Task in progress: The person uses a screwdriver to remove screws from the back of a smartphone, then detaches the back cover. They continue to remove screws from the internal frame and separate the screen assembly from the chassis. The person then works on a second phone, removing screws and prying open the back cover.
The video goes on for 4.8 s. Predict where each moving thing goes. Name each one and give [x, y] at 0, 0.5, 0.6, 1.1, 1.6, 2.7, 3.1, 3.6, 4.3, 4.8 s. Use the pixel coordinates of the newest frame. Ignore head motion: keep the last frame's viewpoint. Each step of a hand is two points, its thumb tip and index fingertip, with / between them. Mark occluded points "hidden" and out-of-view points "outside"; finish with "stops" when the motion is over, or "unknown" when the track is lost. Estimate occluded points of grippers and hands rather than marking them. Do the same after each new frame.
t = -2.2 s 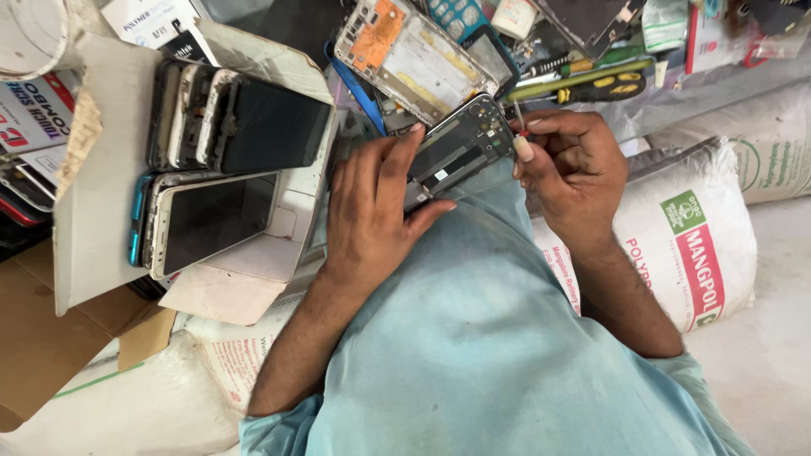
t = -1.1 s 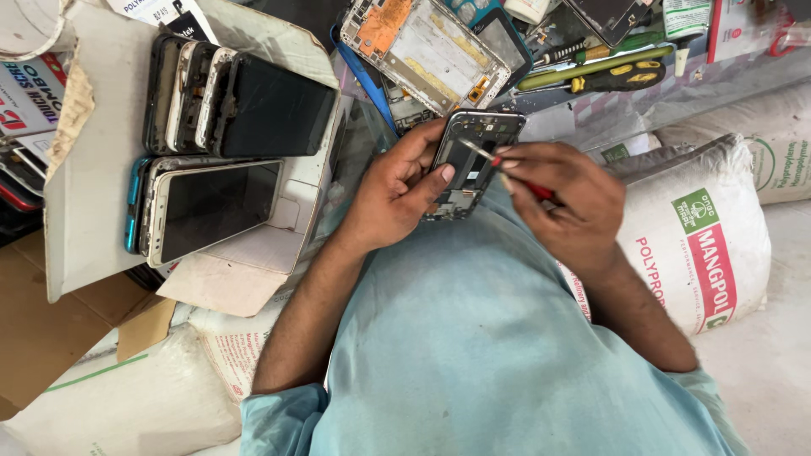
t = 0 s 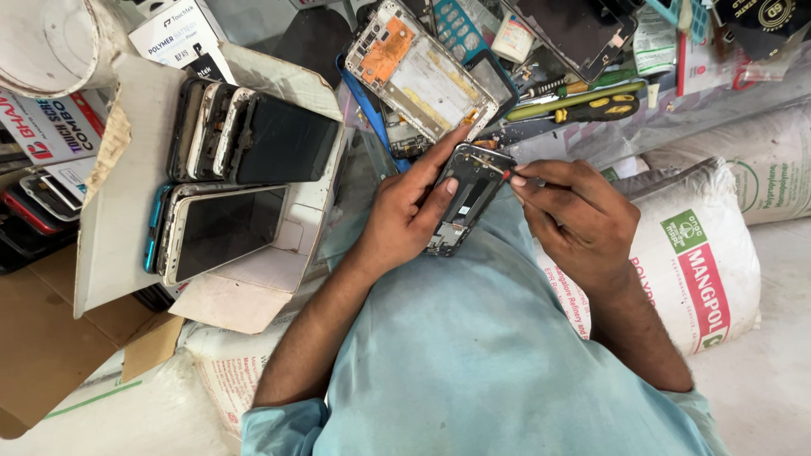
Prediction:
black smartphone chassis: [464, 199] [462, 203] [462, 202] [460, 193] [460, 193] [461, 178] [459, 172] [457, 174] [461, 173] [468, 184]
small red-handled screwdriver: [527, 184] [531, 194] [528, 199] [515, 194] [513, 194] [485, 190] [482, 178] [482, 181] [485, 183] [509, 185]
left hand: [454, 183]/[457, 128] [456, 189]/[470, 137] [455, 187]/[468, 135] [454, 178]/[464, 125] [454, 178]/[464, 125] [451, 167]/[450, 112] [446, 161]/[439, 108] [447, 161]/[438, 109] [450, 166]/[444, 115] [458, 171]/[463, 123]
right hand: [513, 185]/[523, 186] [529, 200]/[530, 190] [525, 204]/[527, 194] [507, 196]/[517, 193] [503, 195]/[508, 188] [479, 202]/[478, 175] [473, 178]/[475, 162] [475, 181]/[475, 163] [477, 177]/[479, 167] [506, 184]/[499, 168]

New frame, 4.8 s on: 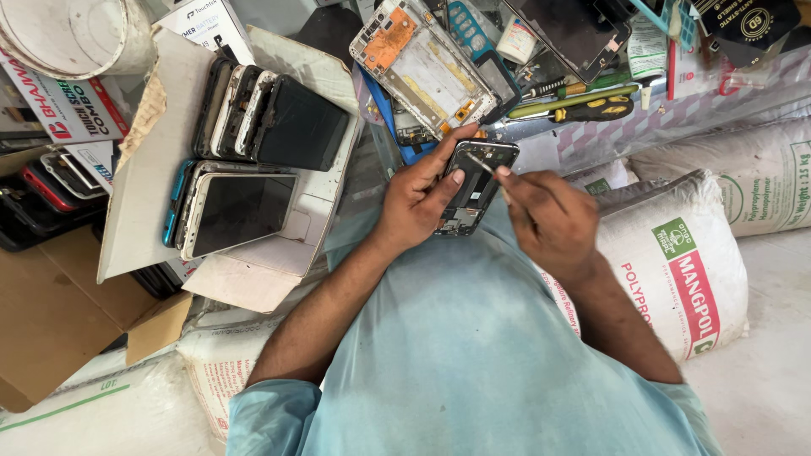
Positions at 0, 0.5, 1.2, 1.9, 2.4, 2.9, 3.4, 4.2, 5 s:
black smartphone chassis: [471, 187] [474, 194] [476, 199] [472, 208] [459, 214] [445, 216] stops
small red-handled screwdriver: [511, 187] [528, 177] [527, 188] [537, 198] [529, 205] [516, 215] [508, 218] [514, 212] [511, 223]
left hand: [462, 175]/[468, 129] [467, 179]/[477, 133] [474, 181]/[487, 142] [475, 185]/[495, 147] [470, 190]/[499, 147] [462, 195]/[479, 172] [449, 193]/[473, 168] stops
right hand: [508, 187]/[502, 171] [513, 186]/[520, 172] [535, 211]/[513, 183] [519, 201]/[518, 182] [515, 208]/[513, 191] [501, 217]/[501, 202] [492, 213]/[496, 198] [501, 212]/[499, 197] [496, 221]/[497, 204]

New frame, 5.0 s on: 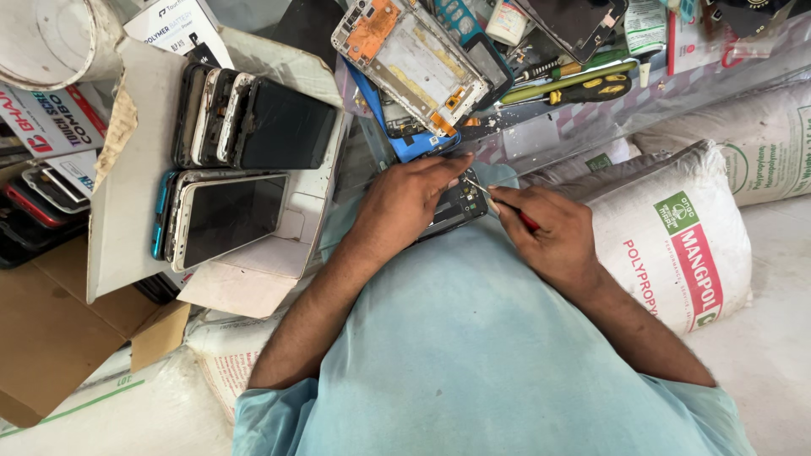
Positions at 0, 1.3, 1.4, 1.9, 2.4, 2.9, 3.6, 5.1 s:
black smartphone chassis: [438, 206] [437, 209] [437, 209] [442, 207] [430, 214] [427, 228] [425, 227] [439, 185]
small red-handled screwdriver: [509, 209] [517, 204] [514, 206] [521, 176] [514, 175] [511, 186] [517, 173] [547, 171]
left hand: [443, 183]/[469, 156] [450, 183]/[471, 153] [450, 184]/[471, 154] [467, 188]/[470, 166] [454, 199]/[461, 169] [468, 208]/[451, 199] [482, 219]/[439, 205] [422, 138]/[425, 124]
right hand: [494, 208]/[495, 190] [500, 204]/[500, 186] [496, 207]/[497, 187] [513, 197]/[523, 163] [471, 192]/[483, 181] [478, 212]/[485, 194] [489, 198]/[493, 192] [547, 169]/[535, 146]

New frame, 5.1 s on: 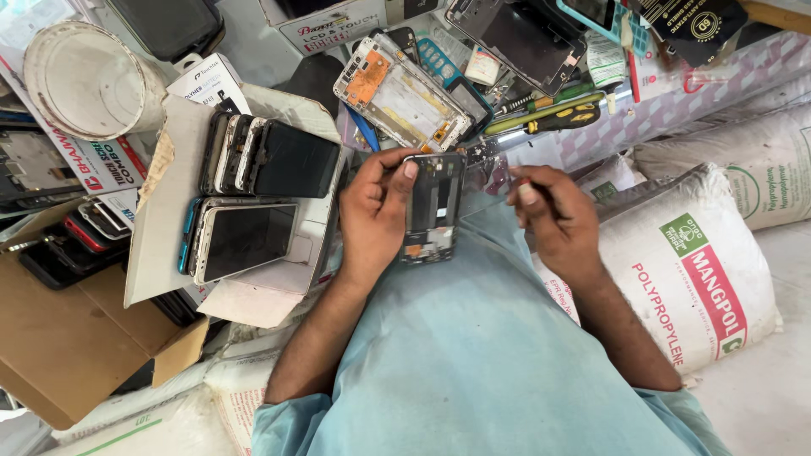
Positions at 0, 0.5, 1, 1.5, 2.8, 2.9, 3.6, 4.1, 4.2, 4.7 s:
black smartphone chassis: [430, 208] [439, 160] [440, 154] [453, 185] [448, 209] [450, 209] [448, 209] stops
small red-handled screwdriver: [527, 193] [522, 218] [540, 210] [540, 198] [482, 203] stops
left hand: [411, 168]/[415, 156] [391, 162]/[394, 141] [386, 167]/[384, 144] [436, 236]/[428, 173] [444, 196]/[437, 135] [444, 196]/[442, 139] [443, 197]/[444, 137] [443, 194]/[443, 135] [444, 195]/[444, 138] [442, 195]/[445, 142]
right hand: [526, 191]/[515, 171] [507, 222]/[508, 198] [526, 213]/[525, 191] [523, 194]/[525, 169] [478, 209]/[469, 182] [475, 207]/[471, 182] [469, 205]/[464, 180] [472, 202]/[467, 176] stops

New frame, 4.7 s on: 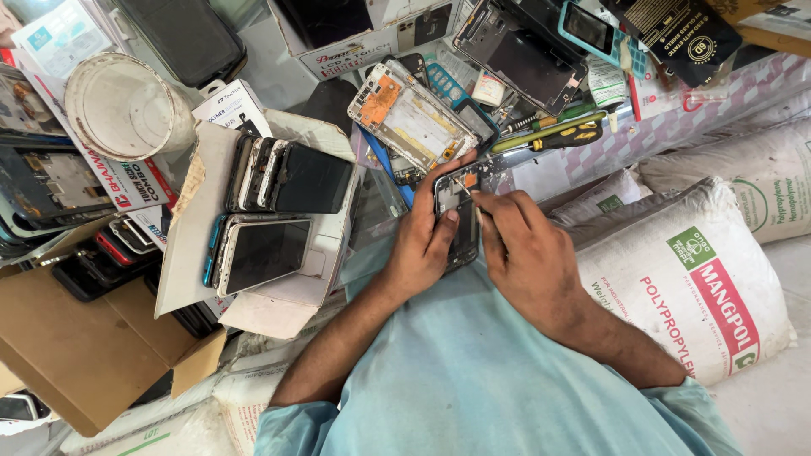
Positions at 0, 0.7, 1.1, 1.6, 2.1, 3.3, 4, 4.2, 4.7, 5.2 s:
black smartphone chassis: [456, 218] [452, 212] [446, 210] [445, 210] [444, 208] [437, 207] [441, 211] [446, 206] [445, 213] [440, 210]
small red-handled screwdriver: [488, 215] [473, 209] [468, 203] [467, 205] [465, 204] [462, 209] [466, 208] [469, 206] [466, 209] [458, 208]
left hand: [451, 210]/[453, 161] [445, 196]/[441, 156] [438, 196]/[433, 157] [434, 195]/[428, 158] [433, 194]/[427, 157] [426, 198]/[402, 144] [430, 201]/[418, 153] [432, 201]/[423, 157] [426, 181]/[428, 159] [418, 179]/[420, 158]
right hand: [483, 219]/[478, 194] [466, 213]/[462, 183] [461, 206]/[454, 179] [461, 205]/[453, 181] [459, 201]/[451, 179] [455, 213]/[445, 185] [456, 210]/[448, 182] [460, 210]/[454, 182] [458, 213]/[454, 185] [453, 210]/[447, 183]

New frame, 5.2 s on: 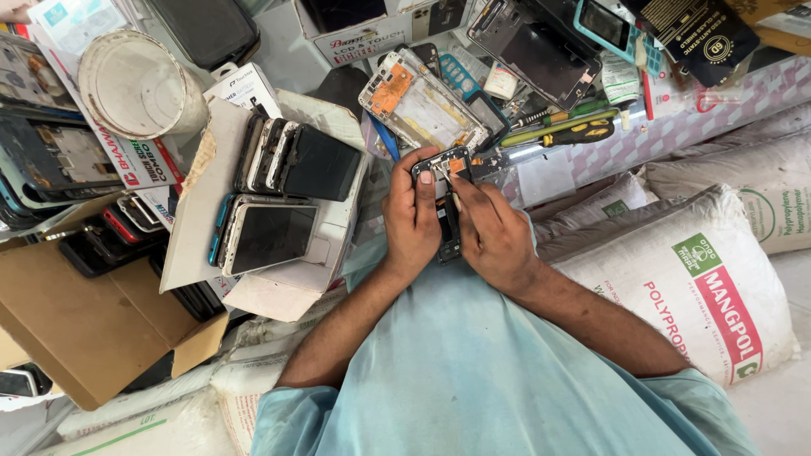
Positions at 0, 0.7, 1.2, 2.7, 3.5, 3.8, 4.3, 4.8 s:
black smartphone chassis: [447, 204] [445, 203] [444, 205] [440, 208] [441, 201] [441, 199] [440, 196] [429, 213]
left hand: [427, 172]/[430, 152] [424, 172]/[429, 155] [423, 176]/[431, 157] [423, 181]/[424, 155] [421, 177]/[421, 154] [421, 174]/[421, 151] [421, 172]/[421, 149] [410, 176]/[416, 152]
right hand: [461, 205]/[456, 177] [457, 197]/[453, 178] [458, 200]/[452, 181] [452, 203]/[448, 180] [445, 201]/[461, 153] [447, 198]/[455, 152] [442, 198]/[452, 153] [479, 213]/[455, 171]

